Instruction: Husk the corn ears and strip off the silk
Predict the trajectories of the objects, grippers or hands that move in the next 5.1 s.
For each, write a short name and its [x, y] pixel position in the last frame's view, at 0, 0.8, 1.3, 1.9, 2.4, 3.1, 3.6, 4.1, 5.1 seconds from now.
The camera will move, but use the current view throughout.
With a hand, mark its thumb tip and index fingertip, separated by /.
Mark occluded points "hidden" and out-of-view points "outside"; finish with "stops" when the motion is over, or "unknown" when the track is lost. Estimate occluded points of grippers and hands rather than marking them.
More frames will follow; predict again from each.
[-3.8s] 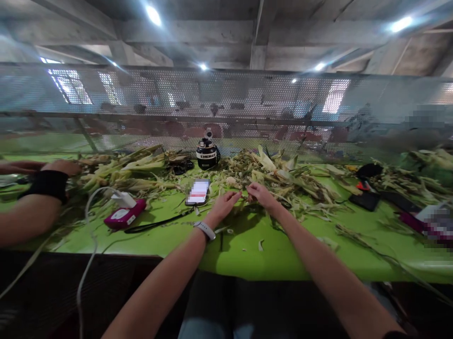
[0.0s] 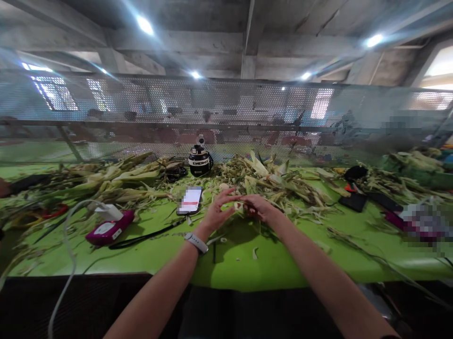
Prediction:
small pale corn husk strip: [239, 201] [226, 193] [207, 180] [210, 184] [227, 192] [222, 192] [222, 191] [203, 175] [221, 194]
black-handled scissors: hidden hidden hidden [270, 218] [269, 213] [295, 206] [301, 197] [297, 193] [253, 214]
broad pale green husk leaf: hidden [260, 206] [258, 206] [255, 207] [255, 207] [276, 206] [288, 202] hidden hidden
left hand: [238, 207]/[240, 198] [235, 203]/[230, 192] [211, 185]/[208, 183] [208, 183]/[206, 185] [229, 199]/[225, 192] [228, 193]/[221, 191] [227, 190]/[220, 190] [201, 179]/[196, 182] [222, 196]/[226, 191]
right hand: [236, 196]/[242, 203] [252, 185]/[253, 183] [247, 187]/[250, 185] [264, 199]/[266, 201] [275, 218]/[279, 218] [300, 211]/[301, 208] [310, 199]/[312, 193] [295, 200]/[300, 199] [245, 217]/[253, 220]

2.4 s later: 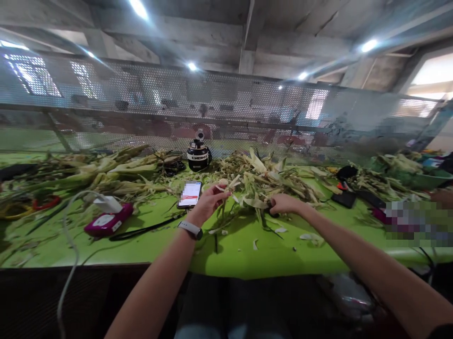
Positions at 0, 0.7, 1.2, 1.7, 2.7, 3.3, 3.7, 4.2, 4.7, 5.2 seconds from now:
small pale corn husk strip: [229, 186] [224, 185] [225, 185] [206, 169] [223, 188] stops
black-handled scissors: [268, 207] [293, 201] [299, 192] [295, 189] [254, 207] [255, 207] [253, 208] [253, 207] [253, 208] [263, 198]
broad pale green husk leaf: [255, 202] [275, 201] [286, 197] hidden hidden hidden hidden hidden hidden hidden
left hand: [231, 193]/[227, 186] [230, 187]/[223, 184] [230, 184]/[222, 184] [204, 172]/[199, 175] [224, 190]/[227, 185] [224, 188]/[227, 184] [225, 189]/[229, 186] [224, 189]/[229, 185] [225, 188]/[229, 186] [227, 183]/[225, 188]
right hand: [273, 212]/[277, 212] [298, 206]/[298, 203] [307, 195]/[309, 189] [293, 195]/[298, 194] [246, 210]/[253, 213] [247, 212]/[254, 214] [247, 213]/[255, 215] [246, 211]/[255, 215] [246, 213]/[255, 215] [256, 200]/[257, 208]

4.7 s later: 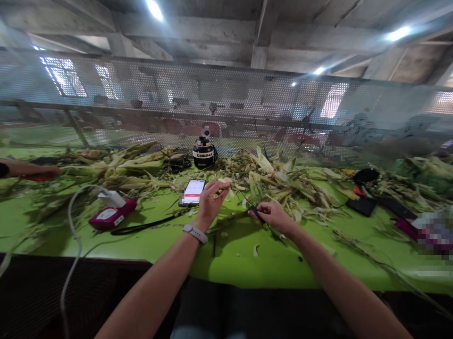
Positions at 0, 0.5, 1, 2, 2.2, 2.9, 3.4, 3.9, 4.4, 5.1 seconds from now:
small pale corn husk strip: [224, 188] [227, 188] [225, 184] [229, 187] [230, 188] [231, 189] [225, 191] [234, 191] [238, 193] [232, 189]
black-handled scissors: [255, 211] [266, 201] [252, 207] [249, 204] [250, 206] [250, 205] [260, 200] [266, 198] [263, 196] [258, 204]
left hand: [226, 189]/[231, 186] [229, 183]/[226, 188] [229, 184]/[227, 188] [231, 186]/[230, 188] [232, 185]/[231, 189] [233, 187]/[233, 191] [229, 185]/[226, 183] [240, 192]/[239, 185] [244, 196]/[240, 196] [235, 190]/[232, 187]
right hand: [248, 216]/[257, 219] [258, 203]/[260, 211] [248, 212]/[251, 219] [248, 208]/[248, 218] [243, 211]/[248, 218] [245, 208]/[250, 218] [251, 202]/[255, 211] [255, 205]/[252, 195] [255, 205]/[250, 197] [252, 209]/[260, 216]

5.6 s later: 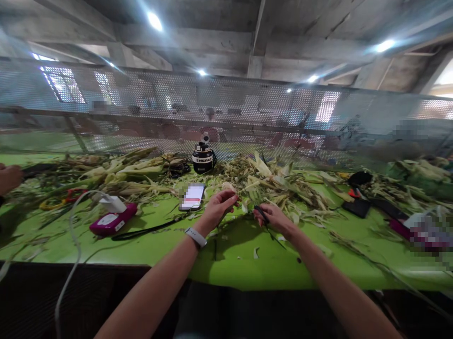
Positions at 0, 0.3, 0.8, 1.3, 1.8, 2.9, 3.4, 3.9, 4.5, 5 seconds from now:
small pale corn husk strip: [235, 195] [237, 194] [237, 195] [237, 195] [238, 197] [246, 205] [247, 201] [224, 196] [227, 198] [228, 197]
black-handled scissors: [258, 208] [259, 208] [258, 209] [265, 198] [255, 190] [252, 197] [264, 187] [255, 201] [251, 203] [247, 204]
left hand: [239, 198]/[236, 196] [242, 200]/[239, 197] [240, 200]/[238, 198] [238, 197]/[236, 195] [240, 200]/[237, 199] [247, 206]/[248, 206] [245, 204]/[241, 189] [226, 187]/[223, 186] [229, 187]/[228, 187] [230, 189]/[228, 186]
right hand: [251, 212]/[257, 219] [250, 212]/[257, 219] [250, 214]/[261, 221] [253, 206]/[259, 202] [243, 202]/[250, 194] [244, 213]/[247, 207] [252, 198]/[256, 194] [244, 207]/[250, 208] [242, 203]/[246, 213] [238, 208]/[247, 216]

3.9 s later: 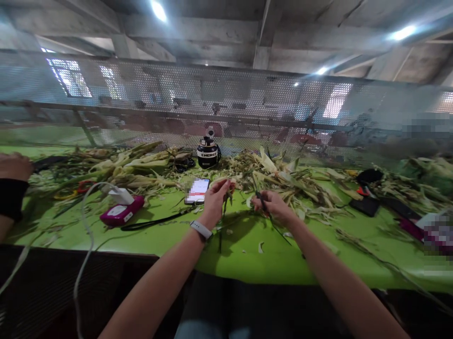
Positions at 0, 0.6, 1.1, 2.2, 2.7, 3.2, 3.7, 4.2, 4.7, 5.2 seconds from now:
small pale corn husk strip: [229, 191] [232, 193] [234, 192] [235, 190] [234, 190] [238, 193] [238, 193] [239, 192] [238, 194] [236, 192]
black-handled scissors: [260, 197] [257, 199] [252, 200] [249, 201] [243, 202] [245, 202] [244, 203] [245, 203] [261, 188] [262, 198]
left hand: [232, 181]/[229, 181] [235, 182]/[234, 182] [236, 184]/[234, 181] [237, 185]/[234, 181] [237, 185]/[233, 182] [244, 190]/[239, 185] [244, 190]/[240, 186] [244, 191]/[240, 187] [240, 188]/[235, 184] [238, 186]/[234, 184]
right hand: [249, 202]/[255, 203] [248, 199]/[252, 208] [244, 203]/[253, 211] [249, 200]/[246, 214] [241, 203]/[243, 220] [236, 201]/[241, 216] [234, 202]/[242, 215] [235, 203]/[243, 216] [253, 193]/[253, 197] [261, 205]/[266, 200]

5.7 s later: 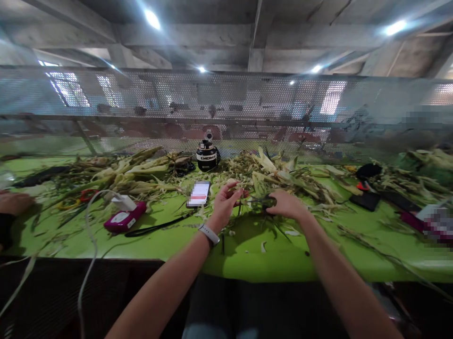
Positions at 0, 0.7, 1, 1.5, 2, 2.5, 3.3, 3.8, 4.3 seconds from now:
small pale corn husk strip: [241, 195] [240, 193] [249, 192] [253, 198] [249, 200] [252, 200] stops
left hand: [245, 190]/[239, 184] [242, 188]/[238, 183] [252, 195]/[249, 191] [251, 196]/[253, 197] [247, 194]/[247, 201] [253, 201]/[253, 186] [252, 198]/[251, 193] [257, 203]/[255, 204] [257, 203]/[256, 206]
right hand: [266, 210]/[267, 203] [262, 199]/[260, 200] [248, 194]/[247, 198] [253, 197]/[253, 202] [255, 204]/[259, 213] [254, 206]/[256, 214] [251, 197]/[257, 208] [262, 187]/[262, 198] [253, 196]/[259, 204]

